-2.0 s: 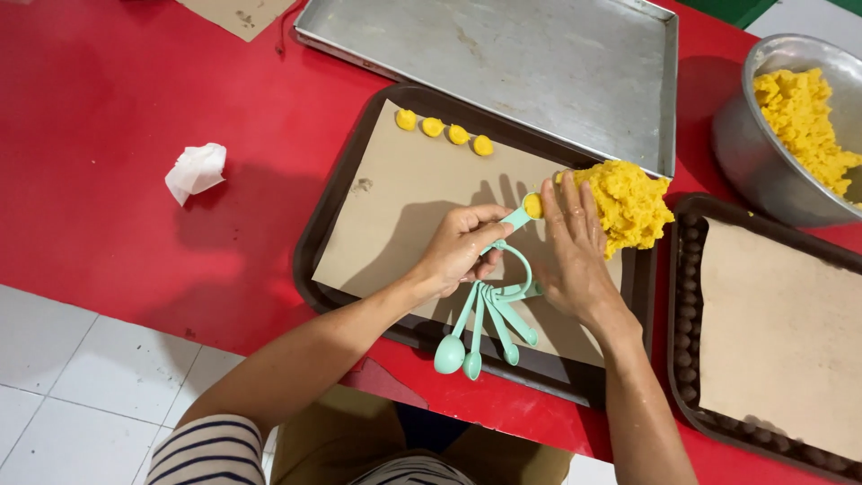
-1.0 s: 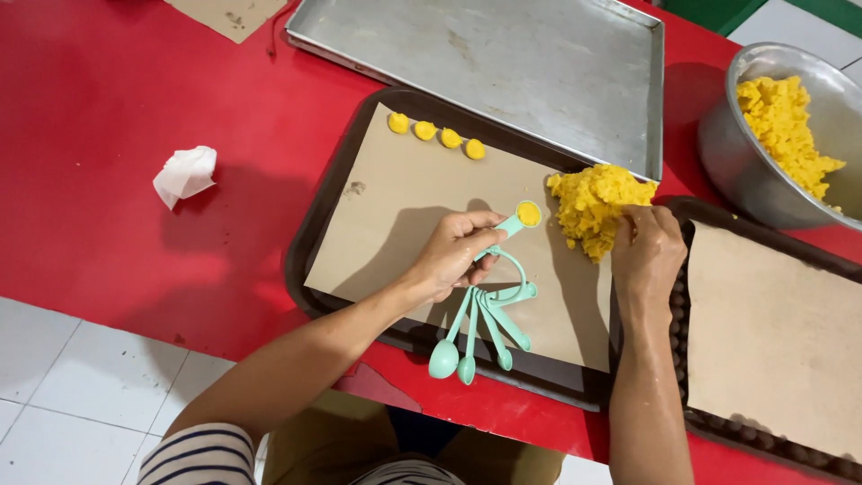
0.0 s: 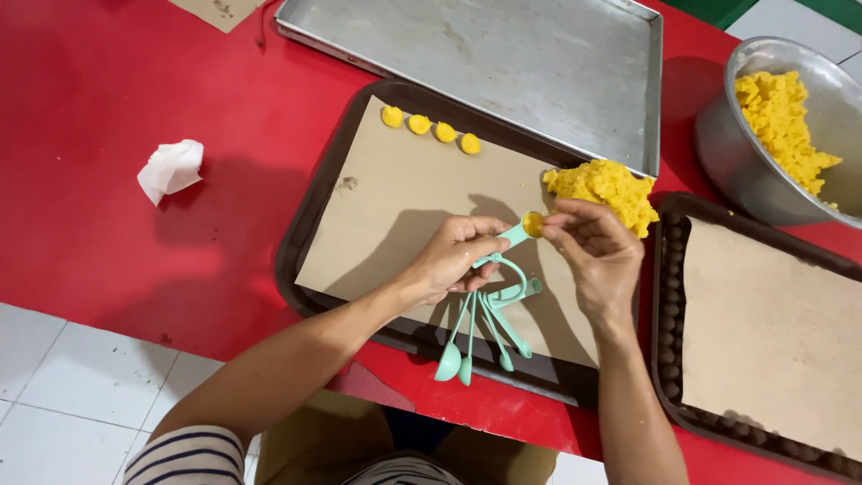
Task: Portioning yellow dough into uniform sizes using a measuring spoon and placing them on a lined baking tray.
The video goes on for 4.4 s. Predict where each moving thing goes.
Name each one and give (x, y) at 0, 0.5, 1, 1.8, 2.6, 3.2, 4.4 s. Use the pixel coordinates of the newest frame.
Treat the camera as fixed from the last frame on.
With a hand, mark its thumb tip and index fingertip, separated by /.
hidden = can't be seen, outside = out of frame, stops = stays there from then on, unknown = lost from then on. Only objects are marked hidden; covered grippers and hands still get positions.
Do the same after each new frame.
small yellow dough portion: (533, 224) (533, 223) (541, 228) (542, 232) (541, 240) (541, 238) (511, 200)
left hand: (505, 243)/(515, 233) (505, 242)/(517, 235) (509, 247)/(521, 237) (510, 252)/(524, 245) (512, 255)/(526, 248) (512, 259)/(525, 246) (485, 233)/(490, 232)
right hand: (536, 229)/(558, 200) (537, 227)/(556, 195) (537, 234)/(539, 202) (546, 239)/(533, 216) (547, 223)/(525, 219) (535, 246)/(530, 222) (507, 211)/(495, 196)

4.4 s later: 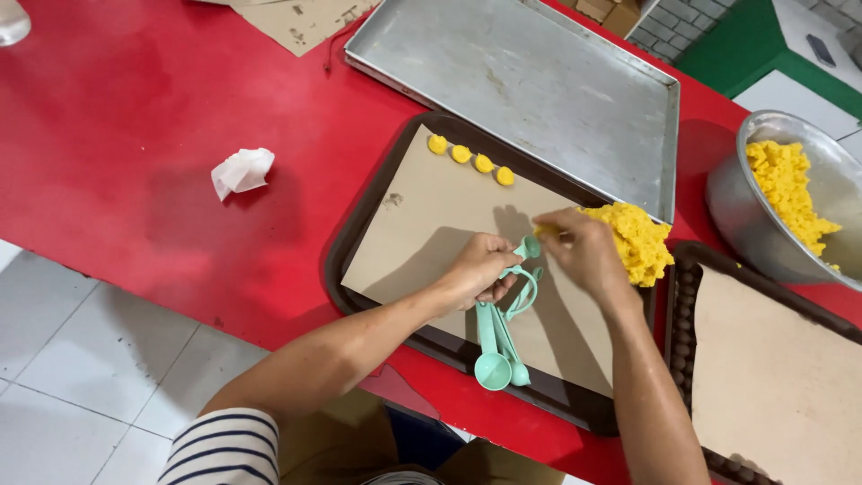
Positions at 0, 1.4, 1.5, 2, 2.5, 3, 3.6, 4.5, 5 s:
mint green measuring spoon set: (501, 310) (503, 307) (505, 308) (507, 304) (509, 301) (522, 307) (523, 307) (528, 301) (497, 301)
small yellow dough portion: (544, 229) (530, 183) stops
small yellow dough portion: hidden hidden hidden hidden hidden (642, 248) (575, 248) (600, 263) (562, 249)
left hand: (518, 256)/(521, 256) (524, 258)/(529, 263) (527, 260)/(532, 266) (530, 262)/(534, 264) (531, 253)/(535, 251) (549, 265)/(551, 261) (548, 264)/(550, 256) (566, 268)/(575, 270) (537, 263)/(543, 259)
right hand: (540, 239)/(529, 223) (600, 225)/(611, 201) (604, 224)/(617, 201) (621, 214)/(628, 217) (632, 224)/(633, 210) (635, 256)/(645, 235) (577, 260)/(584, 220) (626, 247)/(607, 224) (560, 266)/(571, 227)

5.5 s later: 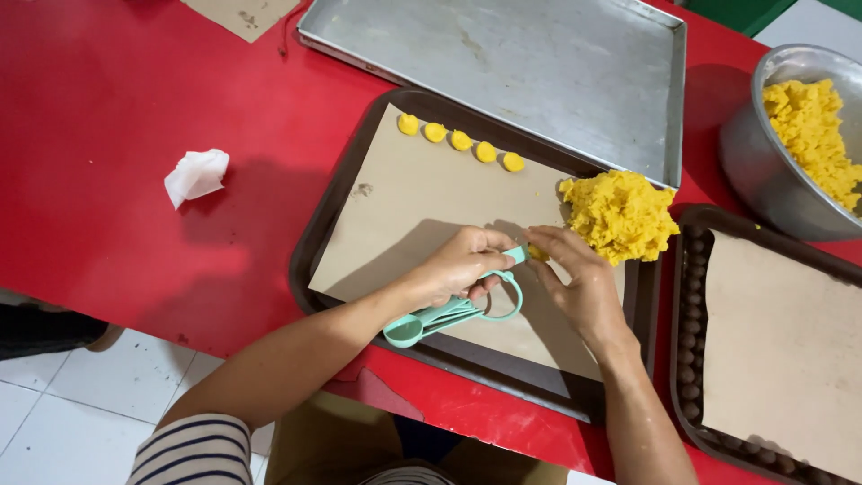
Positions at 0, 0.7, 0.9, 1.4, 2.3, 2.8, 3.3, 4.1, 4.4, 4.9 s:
left hand: (510, 261)/(518, 254) (510, 258)/(521, 255) (513, 261)/(524, 253) (510, 252)/(519, 245) (514, 259)/(526, 257) (509, 255)/(518, 249) (511, 259)/(519, 252) (510, 250)/(519, 250) (513, 262)/(523, 256) (507, 243)/(514, 235)
right hand: (528, 264)/(522, 235) (538, 255)/(533, 228) (538, 246)/(547, 210) (545, 247)/(540, 222) (526, 255)/(523, 223) (532, 251)/(533, 228) (547, 248)/(544, 235) (561, 266)/(563, 225) (547, 256)/(551, 241) (547, 259)/(519, 211)

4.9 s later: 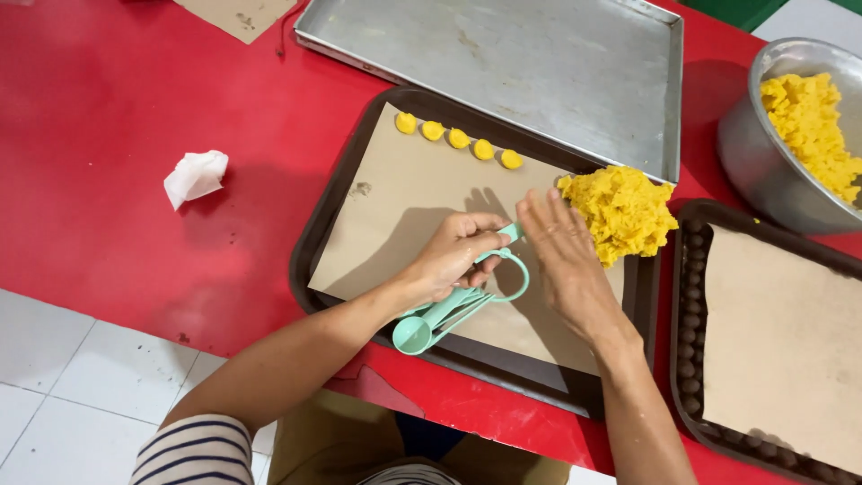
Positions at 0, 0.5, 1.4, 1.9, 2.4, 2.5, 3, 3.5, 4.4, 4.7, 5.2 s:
small yellow dough portion: (536, 229) (530, 210) (541, 226) (534, 220) (539, 223) (540, 224) (545, 235) (544, 235) (543, 236) (537, 238) (539, 242)
left hand: (506, 239)/(513, 230) (505, 232)/(514, 226) (516, 251)/(527, 238) (508, 239)/(518, 231) (511, 245)/(521, 233) (510, 243)/(521, 232) (509, 248)/(522, 241) (513, 244)/(523, 242) (508, 241)/(517, 242) (509, 249)/(519, 244) (510, 259)/(526, 255)
right hand: (547, 254)/(518, 206) (533, 262)/(539, 194) (537, 238)/(542, 205) (538, 239)/(542, 198) (535, 246)/(526, 214) (537, 248)/(543, 197) (535, 270)/(544, 202) (527, 251)/(523, 208) (539, 272)/(533, 207) (534, 266)/(528, 211) (535, 253)/(535, 225)

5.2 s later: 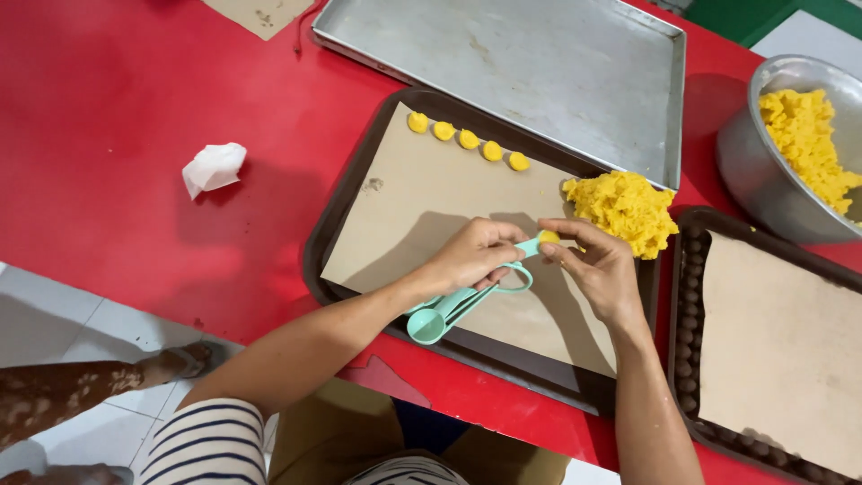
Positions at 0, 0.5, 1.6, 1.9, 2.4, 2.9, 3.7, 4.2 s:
small yellow dough portion: (548, 238) (545, 233) (448, 138) (399, 141) stops
left hand: (519, 255)/(534, 251) (517, 250)/(532, 246) (491, 217)/(496, 218) (486, 224)/(500, 224) (488, 222)/(502, 225) stops
right hand: (543, 249)/(544, 222) (537, 239)/(537, 219) (428, 154)/(423, 139) (400, 143)/(393, 136) (413, 131)/(397, 122) (535, 166)/(525, 156) (524, 247)/(509, 242) (518, 260)/(505, 246)

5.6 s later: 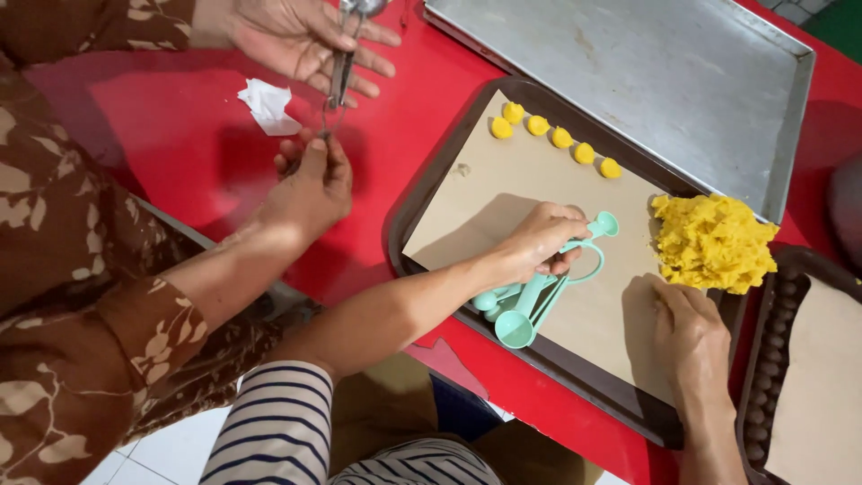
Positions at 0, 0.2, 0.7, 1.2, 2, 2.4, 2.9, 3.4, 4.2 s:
mint green measuring spoon set: (539, 283) (539, 283) (544, 283) (546, 283) (547, 284) (546, 283) (539, 281) (564, 291) (569, 289)
left hand: (587, 234)/(579, 240) (588, 234)/(569, 239) (590, 233)/(586, 241) (591, 232)/(589, 239) (590, 233)/(593, 241) (591, 232)/(595, 241) (587, 228)/(592, 232) (615, 251)/(623, 253) (623, 246)/(629, 247)
right hand: (668, 304)/(657, 284) (663, 298)/(654, 278) (705, 296)/(717, 286) (682, 293)/(702, 282) (661, 288)/(680, 276) (667, 289)/(659, 276) (677, 294)/(679, 273) (662, 303)/(669, 281) (677, 315)/(668, 286)

